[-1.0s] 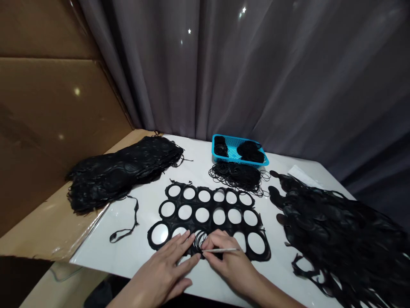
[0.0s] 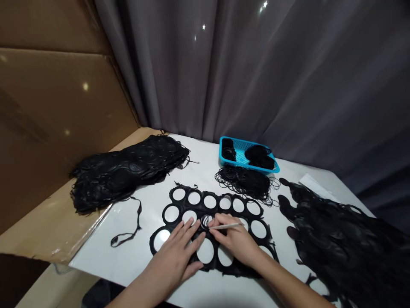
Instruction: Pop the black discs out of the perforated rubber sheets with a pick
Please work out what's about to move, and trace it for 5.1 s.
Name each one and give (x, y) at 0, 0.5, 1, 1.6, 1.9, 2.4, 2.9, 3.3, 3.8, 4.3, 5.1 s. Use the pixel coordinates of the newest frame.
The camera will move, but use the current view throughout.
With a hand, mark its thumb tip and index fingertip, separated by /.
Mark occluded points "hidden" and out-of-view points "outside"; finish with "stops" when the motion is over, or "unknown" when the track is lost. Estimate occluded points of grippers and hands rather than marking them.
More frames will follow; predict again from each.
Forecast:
thin metal pick: (226, 226) (226, 231) (240, 183) (225, 201) (221, 216) (232, 167) (225, 170) (207, 198) (202, 224) (215, 162) (188, 195)
bunch of thin black rubber rings: (207, 222) (207, 221) (228, 183) hidden hidden hidden hidden hidden hidden hidden hidden
bunch of thin black rubber rings: hidden hidden hidden (210, 200) (210, 201) (221, 175) (207, 177) hidden hidden hidden hidden
bunch of thin black rubber rings: hidden hidden hidden hidden hidden hidden hidden (191, 198) (191, 199) (205, 163) hidden
left hand: (201, 260)/(209, 234) (196, 260)/(208, 236) (197, 264)/(208, 238) (206, 236)/(208, 212) (204, 236)/(209, 211) (203, 237)/(209, 211) (197, 233)/(194, 206) (192, 232)/(191, 209) (192, 232)/(191, 209) (191, 234)/(191, 210) (179, 227)/(176, 208)
right hand: (213, 228)/(214, 233) (212, 232)/(214, 236) (231, 180)/(232, 185) (213, 205)/(216, 209) (212, 211)/(209, 214) (229, 167)/(227, 170) (213, 174)/(217, 180) (194, 203)/(197, 206) (193, 210)/(189, 212) (213, 161)/(212, 164) (177, 203)/(178, 205)

